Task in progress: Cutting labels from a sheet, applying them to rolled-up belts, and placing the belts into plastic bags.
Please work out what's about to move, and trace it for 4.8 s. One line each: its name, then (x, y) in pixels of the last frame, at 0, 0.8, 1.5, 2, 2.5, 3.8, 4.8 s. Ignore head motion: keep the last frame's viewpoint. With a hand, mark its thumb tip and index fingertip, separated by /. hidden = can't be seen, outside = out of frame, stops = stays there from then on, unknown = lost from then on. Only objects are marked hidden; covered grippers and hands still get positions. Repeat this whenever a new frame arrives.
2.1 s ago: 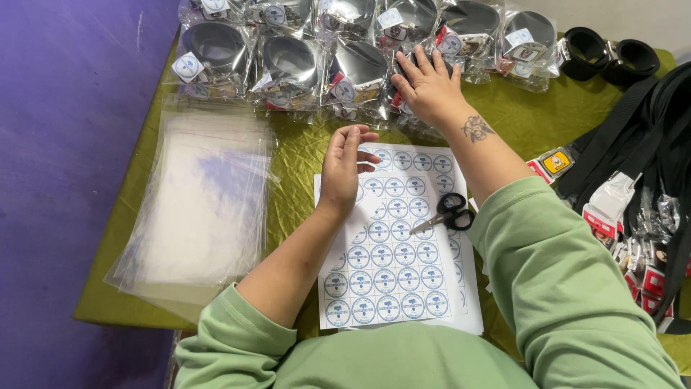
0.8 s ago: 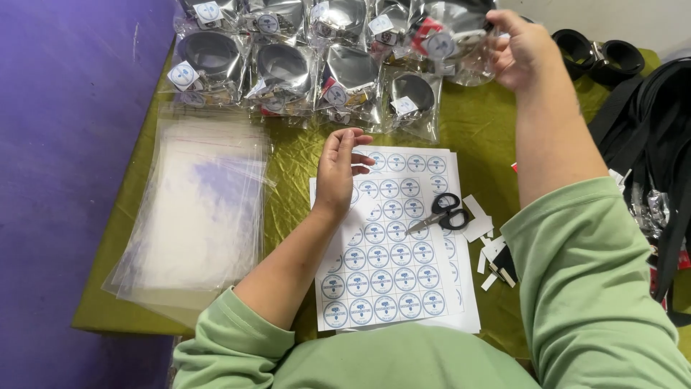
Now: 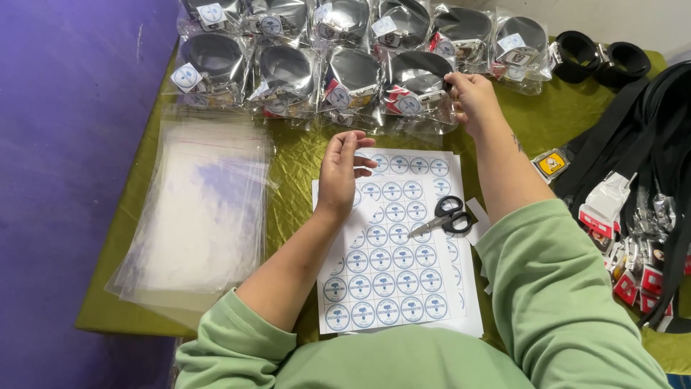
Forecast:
black-handled scissors: (444, 220) (444, 220) (444, 220) (444, 220) (444, 220) (456, 211) (480, 209)
black belt with picture buckle and red tag: hidden hidden (643, 186) (643, 186) (643, 186) (643, 186) (676, 138)
cut piece of blue-and-white label sheet: (356, 217) (356, 217) (356, 217) (356, 217) (356, 217) (361, 204) (388, 206)
left hand: (349, 136)/(362, 137) (354, 137)/(368, 139) (347, 140)/(357, 139) (352, 139)/(362, 140) (347, 134)/(357, 135) (356, 245)/(366, 216) (390, 150)/(376, 83)
right hand: (446, 75)/(454, 79) (404, 70)/(416, 41) outside unknown

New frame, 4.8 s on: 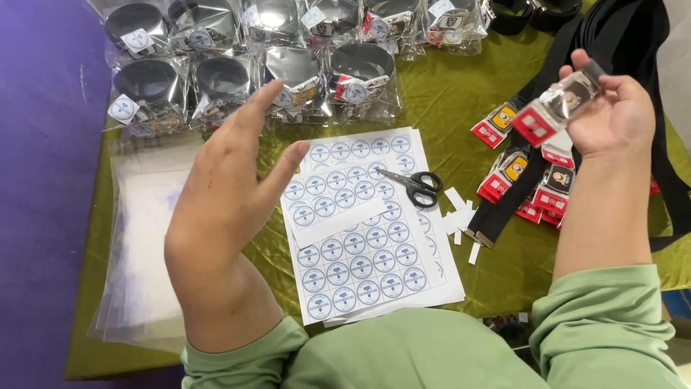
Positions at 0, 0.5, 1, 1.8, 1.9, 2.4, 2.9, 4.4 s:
black belt with picture buckle and red tag: (594, 76) (434, 100) (382, 108) (302, 141) (264, 119) outside (305, 11) (380, 107)
left hand: (307, 148)/(281, 84) (398, 156)/(379, 141) (374, 144)/(373, 129) (152, 118)/(129, 81) (31, 154)/outside (154, 89)/(83, 23) (246, 85)/(192, 17) (316, 145)/(312, 146)
right hand: (600, 82)/(585, 68) (429, 137)/(405, 94) (426, 123)/(424, 95) (379, 187)/(387, 187) (402, 163)/(406, 161) (549, 41)/(523, 52) (594, 65)/(600, 36) (516, 89)/(493, 92)

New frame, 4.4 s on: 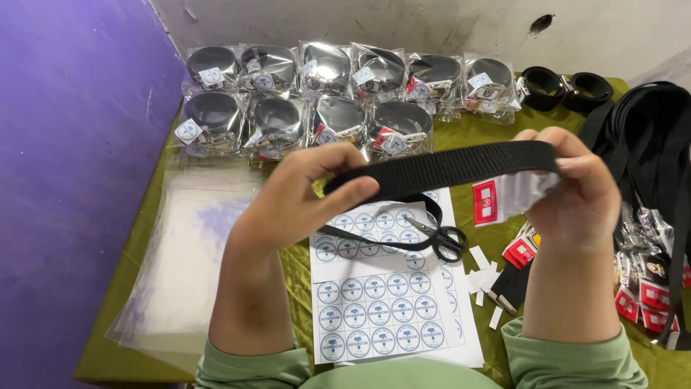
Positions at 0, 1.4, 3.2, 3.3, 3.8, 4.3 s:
black belt with picture buckle and red tag: (443, 168) (456, 205) (495, 146) (474, 150) (389, 250) (434, 243)
left hand: (374, 190)/(366, 190) (423, 203)/(389, 223) (336, 146)/(311, 105) (273, 114)/(216, 63) (357, 134)/(372, 122) (407, 170)/(447, 176)
right hand: (558, 164)/(536, 164) (525, 172)/(482, 168) outside outside/(649, 159) (481, 213)/(454, 203) (481, 199)/(466, 186)

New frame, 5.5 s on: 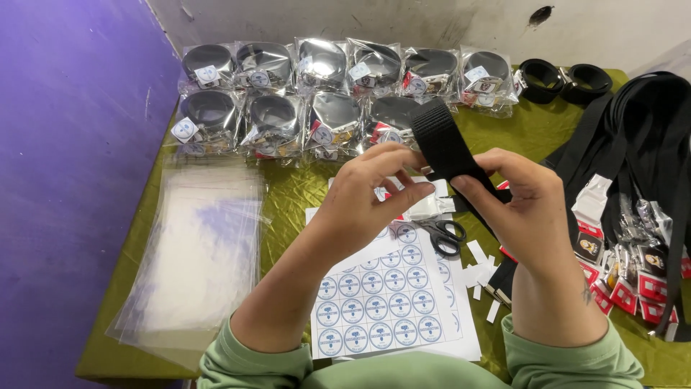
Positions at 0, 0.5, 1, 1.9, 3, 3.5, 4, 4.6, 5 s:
black belt with picture buckle and red tag: (445, 143) (427, 147) (421, 146) (438, 144) (432, 141) (432, 146) (422, 145) (444, 140) (413, 146)
left hand: (428, 190)/(436, 168) (424, 178)/(422, 159) (391, 149)/(413, 128) (430, 181)/(439, 171) (409, 177)/(417, 163) (424, 181)/(426, 159) (402, 147)/(415, 137) (429, 178)/(433, 154) (394, 149)/(409, 145)
right hand: (457, 177)/(459, 173) (441, 187)/(446, 178) (443, 193)/(454, 177) (446, 187)/(461, 174) (438, 194)/(457, 161) (443, 186)/(465, 146) (441, 182)/(447, 158) (442, 178)/(454, 168) (432, 185)/(443, 166)

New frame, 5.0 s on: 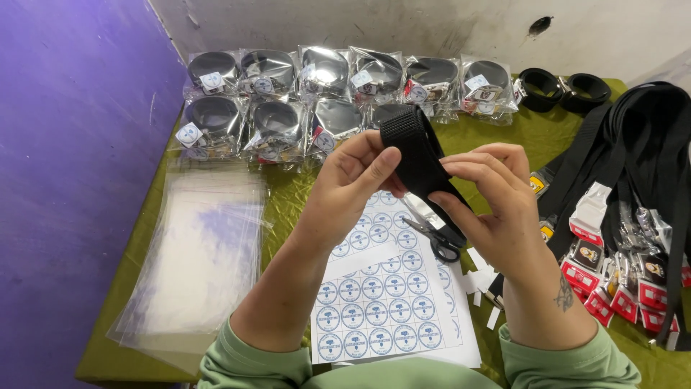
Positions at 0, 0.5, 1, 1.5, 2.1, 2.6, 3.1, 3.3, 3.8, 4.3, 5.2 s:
black-handled scissors: (436, 239) (436, 239) (436, 239) (436, 239) (436, 239) (436, 239) (436, 239) (436, 239) (435, 238) (481, 228) (481, 228)
black belt with picture buckle and red tag: (413, 151) (428, 154) (445, 159) (445, 155) (437, 152) (426, 158) (428, 146) (408, 164) (389, 187) (403, 236) (424, 219)
clear plastic bag: hidden hidden hidden hidden hidden hidden hidden hidden hidden (210, 260) (212, 277)
left hand: (394, 154)/(410, 150) (416, 176)/(420, 164) (427, 191)/(423, 173) (427, 197)/(423, 182) (426, 192)/(419, 173) (418, 172)/(418, 168) (417, 190)/(422, 166) (389, 200)/(401, 180) (368, 218)/(385, 202) (387, 268)/(404, 234) (230, 261)/(232, 239)
right hand: (432, 190)/(442, 171) (422, 205)/(434, 180) (446, 179)/(450, 171) (448, 171)/(450, 169) (447, 173)/(449, 163) (433, 179)/(433, 171) (462, 156)/(456, 161) (458, 152)/(472, 142) (437, 243)/(439, 221) (427, 262)/(422, 233) (420, 244)/(428, 232)

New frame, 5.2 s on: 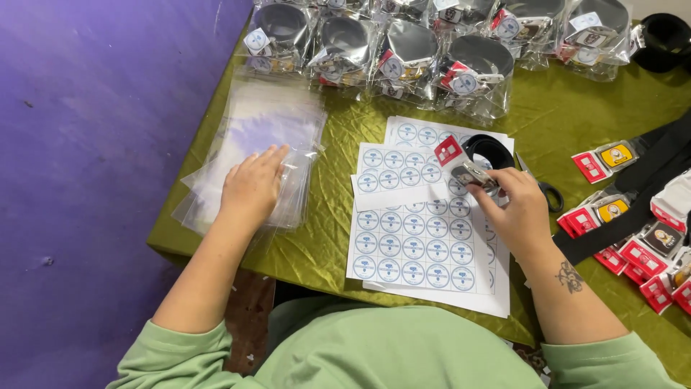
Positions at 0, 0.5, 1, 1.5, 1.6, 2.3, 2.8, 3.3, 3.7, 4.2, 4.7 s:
black belt with picture buckle and red tag: (482, 162) (511, 145) (488, 156) (484, 161) (488, 159) (507, 145) (510, 145) (518, 141) (490, 157) stops
clear plastic bag: (265, 178) (394, 192) (440, 190) (433, 182) (432, 182) (413, 148) (409, 147) (388, 135) (384, 154) stops
left hand: (281, 169)/(285, 150) (364, 213)/(398, 196) (435, 171)/(460, 114) (427, 189)/(420, 155) (425, 184)/(416, 154) (419, 168)/(416, 158) (412, 172)/(413, 165) (402, 150)/(401, 147) (421, 174)/(424, 138) (428, 185)/(439, 145) (428, 181)/(414, 145)
right hand: (471, 187)/(483, 178) (494, 170)/(508, 164) (476, 185)/(486, 171) (478, 194)/(481, 174) (481, 187)/(484, 170) (494, 169)/(507, 156) (497, 168)/(511, 156) (503, 163)/(515, 152) (482, 185)/(487, 169) (469, 195)/(480, 165) (469, 193)/(477, 172)

